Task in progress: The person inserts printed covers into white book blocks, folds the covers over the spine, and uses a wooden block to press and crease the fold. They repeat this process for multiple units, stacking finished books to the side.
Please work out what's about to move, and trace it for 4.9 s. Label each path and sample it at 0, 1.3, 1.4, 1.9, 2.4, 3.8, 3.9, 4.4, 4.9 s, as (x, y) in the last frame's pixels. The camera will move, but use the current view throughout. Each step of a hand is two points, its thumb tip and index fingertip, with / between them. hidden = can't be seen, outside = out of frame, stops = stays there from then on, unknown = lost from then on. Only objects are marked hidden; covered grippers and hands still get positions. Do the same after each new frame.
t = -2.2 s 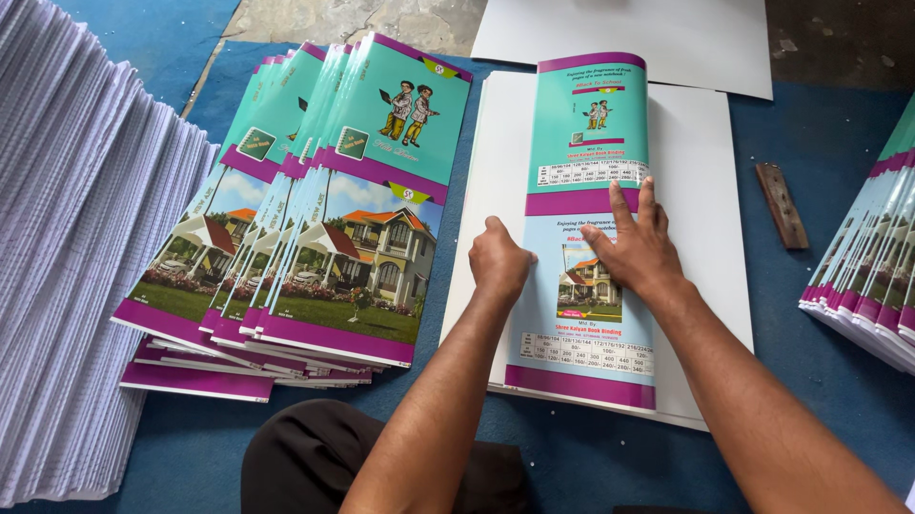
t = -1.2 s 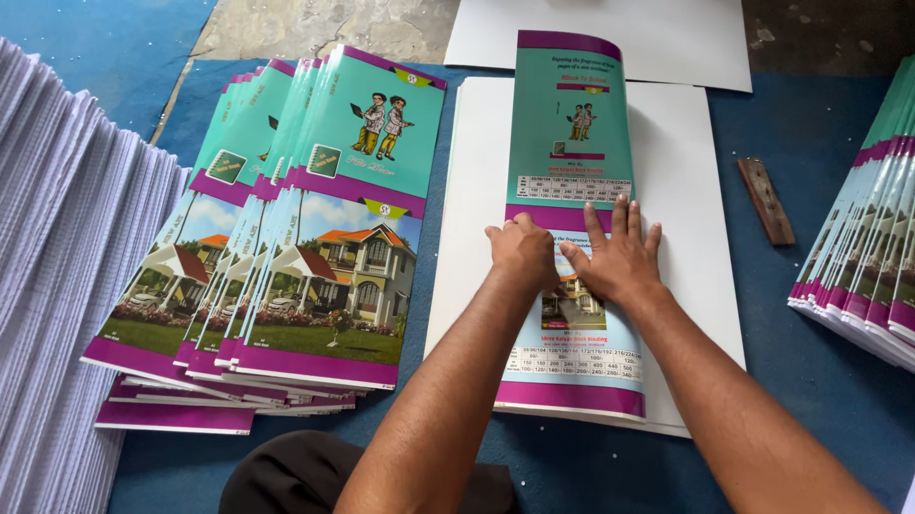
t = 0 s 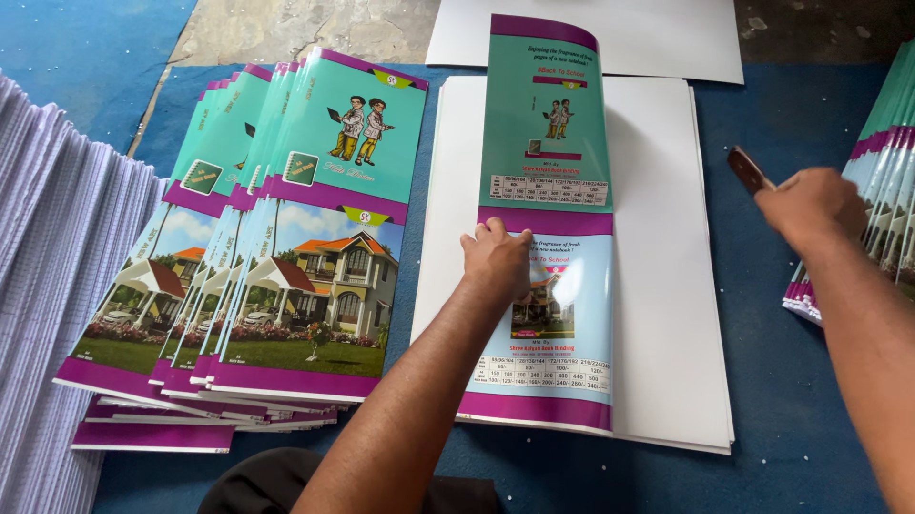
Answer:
brown wooden block: (765, 188) (609, 195) (608, 177) (617, 106) (615, 89) (628, 300) (635, 314) (646, 392) (650, 411)
left hand: (523, 303)/(526, 238) (522, 275)/(525, 234) (523, 272)/(525, 232) (525, 286)/(522, 232) (523, 284)/(520, 227) (534, 300)/(532, 223) (534, 300)/(533, 224) (532, 294)/(536, 225) (539, 282)/(539, 271)
right hand: (769, 202)/(784, 204) (604, 206)/(589, 181) (600, 190)/(588, 165) (604, 115)/(612, 87) (605, 98)/(616, 77) (618, 305)/(603, 279) (623, 319)/(608, 294) (645, 399)/(616, 377) (661, 415)/(631, 394)

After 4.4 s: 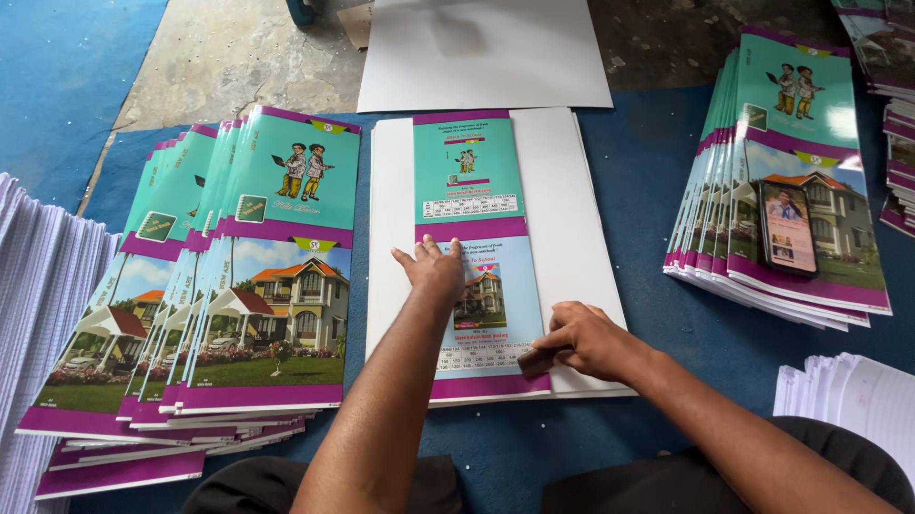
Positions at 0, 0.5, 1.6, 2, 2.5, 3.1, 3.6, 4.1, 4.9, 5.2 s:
teal and purple printed cover: (475, 240) (475, 241) (449, 240) (413, 187) (296, 222) (287, 233) (291, 234) (271, 228) (163, 254) (184, 253)
brown wooden block: (550, 351) (559, 370) hidden hidden (652, 330) stops
bunch of folded printed covers: (256, 257) (256, 257) (256, 257) (256, 257) (256, 257) (256, 257) (264, 259) (252, 254) (181, 276) (186, 276)
left hand: (459, 294)/(455, 237) (462, 283)/(461, 274) (493, 295)/(481, 249) (403, 252)/(398, 211) (253, 253)/(243, 246) (270, 302)/(186, 292) (270, 304)/(179, 297) (242, 298)/(166, 293) (123, 341)/(104, 288) (224, 318)/(177, 289)
right hand: (554, 361)/(530, 348) (569, 372)/(544, 361) (610, 296)/(635, 278) (593, 302)/(632, 284) (591, 302)/(630, 284) (591, 298)/(631, 281) (594, 297)/(636, 283) stops

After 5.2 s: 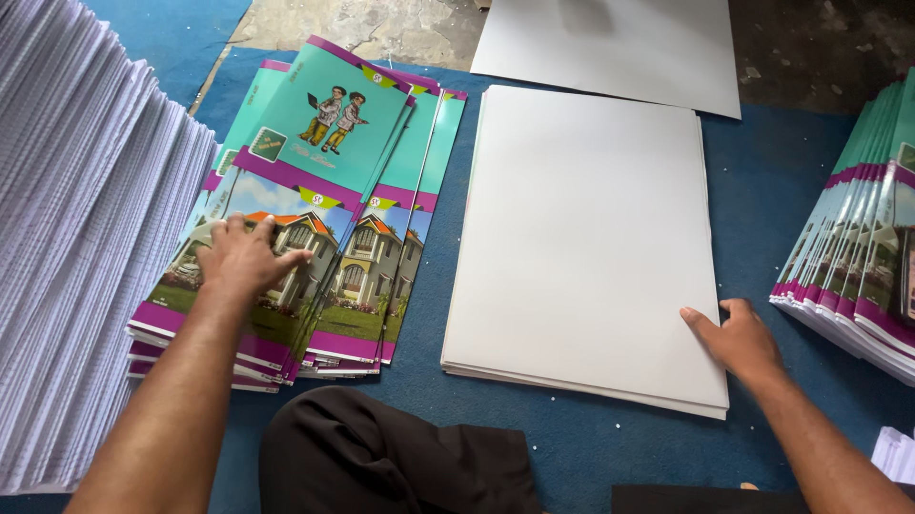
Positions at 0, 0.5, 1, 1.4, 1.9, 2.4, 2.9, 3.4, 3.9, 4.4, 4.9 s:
teal and purple printed cover: (295, 186) (287, 167) (261, 160) (252, 158) stops
teal and purple printed cover with white reverse: (589, 240) (589, 240) (589, 240) (589, 240) (584, 244) (593, 243) (604, 251) (605, 231) (567, 230) (552, 225) (551, 235)
bunch of folded printed covers: (289, 208) (292, 196) (279, 191) stops
left hand: (310, 257)/(269, 220) (326, 232)/(260, 193) (300, 220)/(237, 193) (295, 226)/(231, 184) (439, 255)/(419, 243) (466, 266)/(439, 251) (484, 275)/(473, 251) (487, 279)/(481, 263) (520, 245)/(509, 253) (509, 247)/(495, 254) (507, 262)/(476, 245)
right hand: (683, 312)/(726, 309) (684, 313)/(725, 310) (685, 315)/(725, 314) (682, 314)/(713, 311) (683, 319)/(713, 319) (709, 304)/(720, 285) (715, 278)/(716, 262) (583, 291)/(582, 253) (530, 300)/(530, 265) (552, 239)/(577, 195) (543, 250)/(568, 208)

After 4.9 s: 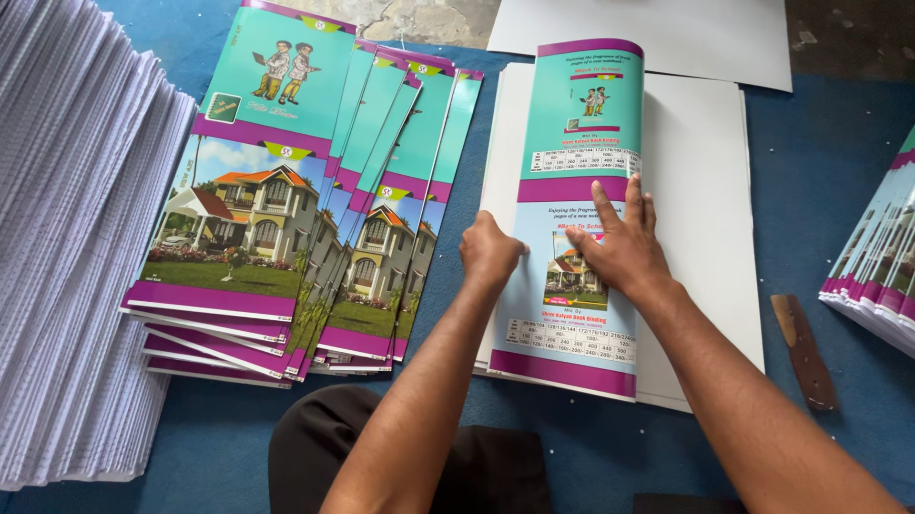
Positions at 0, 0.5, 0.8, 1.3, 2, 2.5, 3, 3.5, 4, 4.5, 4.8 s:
brown wooden block: (805, 351) (805, 351) (805, 351) (805, 351) (805, 351) (798, 353) (790, 356) (783, 331) (642, 270) (632, 246) (637, 195)
left hand: (527, 247)/(495, 229) (524, 247)/(496, 230) (523, 248)/(497, 231) (516, 241)/(525, 238) (546, 276)/(562, 211) (540, 270)/(559, 217) (560, 283)/(560, 214) stops
right hand: (567, 233)/(595, 186) (565, 236)/(593, 190) (563, 236)/(593, 192) (581, 221)/(592, 188) (576, 226)/(594, 189) (628, 221)/(635, 197) (768, 304)/(780, 288) (768, 322)/(783, 318) (640, 276)/(616, 251) (632, 256)/(604, 231) (625, 207)/(610, 184)

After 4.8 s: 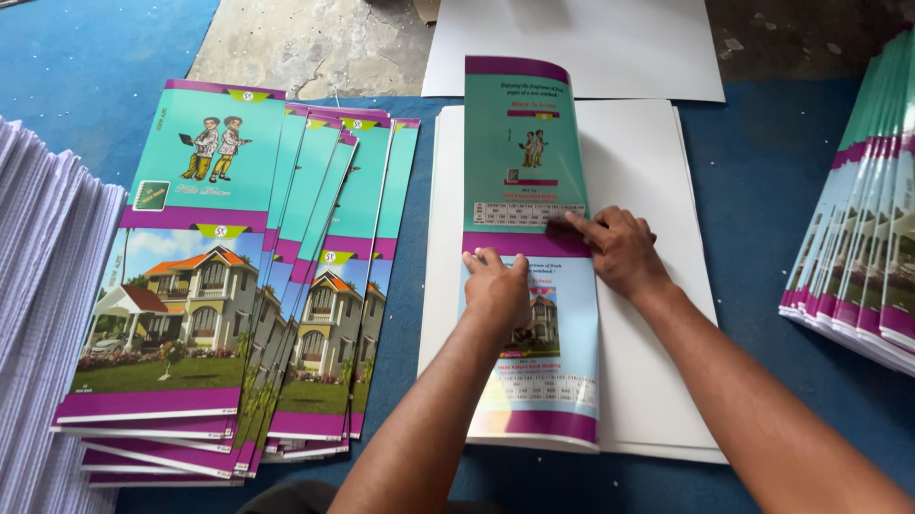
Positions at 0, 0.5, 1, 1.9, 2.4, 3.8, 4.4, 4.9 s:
brown wooden block: (593, 231) (589, 163) (590, 112) (587, 135) (603, 241) outside outside outside
left hand: (526, 327)/(519, 255) (523, 319)/(520, 253) (523, 304)/(517, 248) (524, 303)/(515, 247) (521, 315)/(516, 247) (522, 301)/(515, 278) (613, 353)/(558, 285) (580, 329)/(551, 277)
right hand: (586, 242)/(567, 220) (589, 178)/(577, 154) (594, 134)/(594, 107) (586, 162)/(578, 136) (587, 243)/(572, 215) (641, 426)/(591, 414) (695, 364)/(673, 330) (759, 335)/(774, 317)

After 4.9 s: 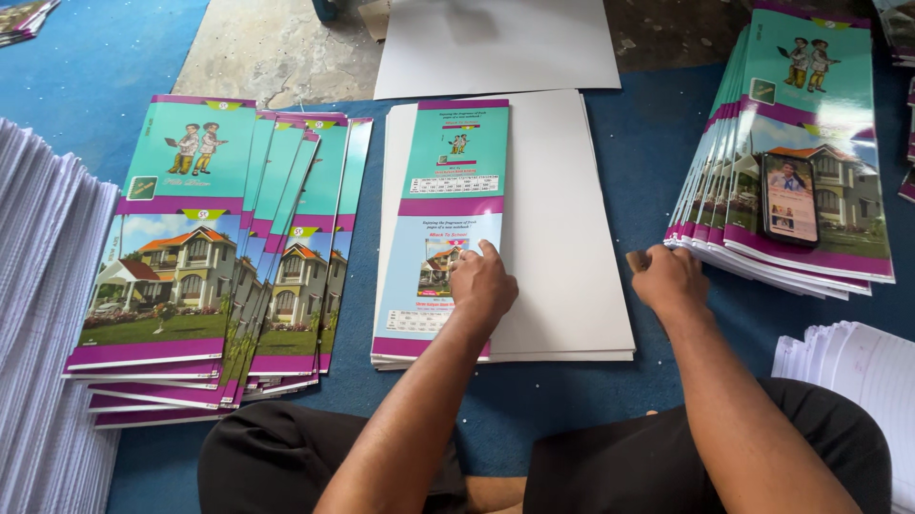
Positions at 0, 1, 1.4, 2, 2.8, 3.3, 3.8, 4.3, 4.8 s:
brown wooden block: (646, 274) (587, 301) stops
teal and purple printed cover with white reverse: (450, 218) (364, 192) (303, 205) (273, 206) (298, 206) stops
white cover sheet: (536, 221) (536, 221) (536, 221) (536, 221) (492, 217) (494, 215) (490, 208) (494, 214) (496, 217)
left hand: (502, 277)/(477, 239) (337, 213)/(321, 182) (244, 235)/(243, 202) (231, 272)/(221, 239) (380, 283)/(369, 276) (390, 279)/(388, 290) (384, 269)/(374, 276) (394, 276)/(389, 280) (403, 280)/(387, 270)
right hand: (638, 270)/(650, 258) (595, 291)/(621, 270) (595, 294)/(622, 270) (599, 292)/(625, 272) (604, 285)/(620, 261) (597, 272)/(614, 263) (605, 249)/(610, 242) (610, 248)/(621, 245) (612, 255)/(628, 235)

